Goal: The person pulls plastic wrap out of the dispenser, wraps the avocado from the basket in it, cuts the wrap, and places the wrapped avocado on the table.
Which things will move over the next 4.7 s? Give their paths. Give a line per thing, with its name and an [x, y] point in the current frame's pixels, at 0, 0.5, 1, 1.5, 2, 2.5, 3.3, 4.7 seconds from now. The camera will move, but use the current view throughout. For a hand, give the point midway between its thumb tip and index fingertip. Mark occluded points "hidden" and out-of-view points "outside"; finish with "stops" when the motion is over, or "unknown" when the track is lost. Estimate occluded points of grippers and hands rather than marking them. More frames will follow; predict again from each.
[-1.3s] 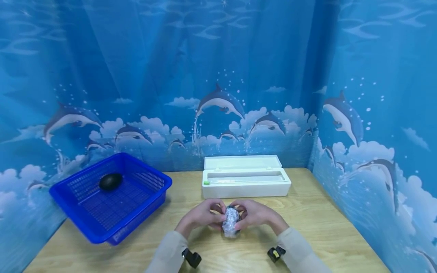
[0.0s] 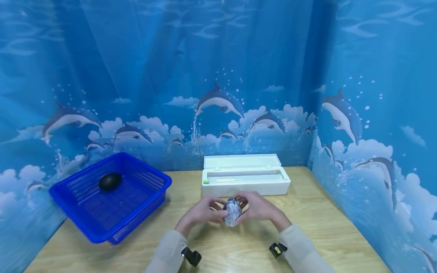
plastic-wrapped avocado: [232, 212] [233, 205] [231, 201] [230, 199] [233, 199] [246, 200] [301, 196] [320, 204]
left hand: [227, 210] [228, 203] [225, 194] [227, 195] [229, 192] [243, 192] [295, 193] [318, 204]
right hand: [233, 213] [233, 206] [233, 199] [234, 188] [236, 193] [243, 193] [300, 188] [321, 194]

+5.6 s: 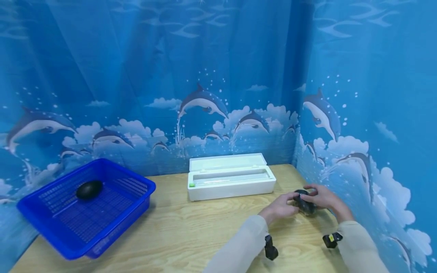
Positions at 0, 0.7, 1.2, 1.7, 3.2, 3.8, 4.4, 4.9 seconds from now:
left hand: [300, 203] [304, 207] [300, 205] [292, 201] [227, 177] [206, 175] [205, 178] [204, 173]
right hand: [303, 191] [305, 192] [307, 190] [308, 183] [263, 174] [260, 172] [260, 168] [261, 166]

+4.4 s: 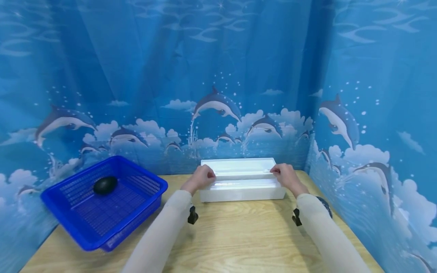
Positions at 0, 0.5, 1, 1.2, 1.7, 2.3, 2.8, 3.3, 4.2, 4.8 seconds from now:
sheet of clear plastic wrap: [244, 178] [244, 177] [244, 175] [244, 174] [245, 172] [246, 170] [247, 167] stops
left hand: [215, 180] [215, 175] [214, 169] [214, 166] [215, 161] [216, 156] [216, 150] stops
right hand: [272, 172] [273, 170] [274, 166] [275, 163] [278, 156] [280, 151] [283, 146] [285, 143] [288, 144] [291, 142]

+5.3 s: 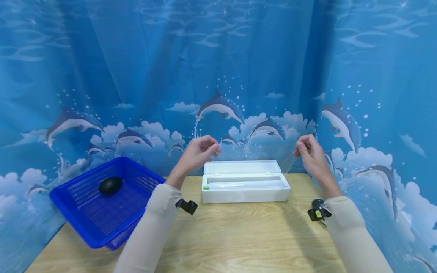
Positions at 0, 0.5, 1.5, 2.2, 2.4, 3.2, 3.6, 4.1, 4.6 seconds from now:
sheet of clear plastic wrap: [253, 165] [254, 168] [255, 185] [254, 216] [254, 219] [252, 224] stops
left hand: [219, 146] [219, 149] [224, 179] [223, 239] [221, 247] [218, 262] [218, 256] [200, 212] [150, 180]
right hand: [298, 143] [302, 146] [300, 176] [294, 232] [297, 241] [294, 252] [292, 246] [286, 196] [287, 180]

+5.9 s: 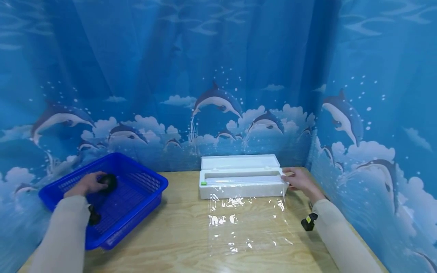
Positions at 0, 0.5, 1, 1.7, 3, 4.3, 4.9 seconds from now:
dark green avocado: [106, 183] [110, 181] [115, 180] [146, 160] [211, 183] [253, 216] [255, 217]

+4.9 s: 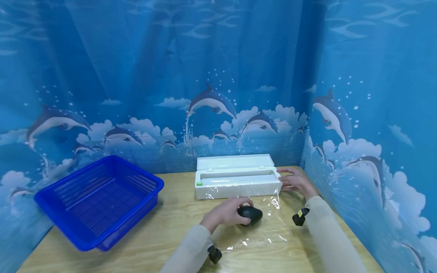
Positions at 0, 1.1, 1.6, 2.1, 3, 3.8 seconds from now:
left hand: [252, 216] [249, 212] [248, 211] [237, 222] [231, 248] [230, 251]
right hand: [278, 176] [278, 175] [278, 176] [280, 174] [266, 176] [251, 189]

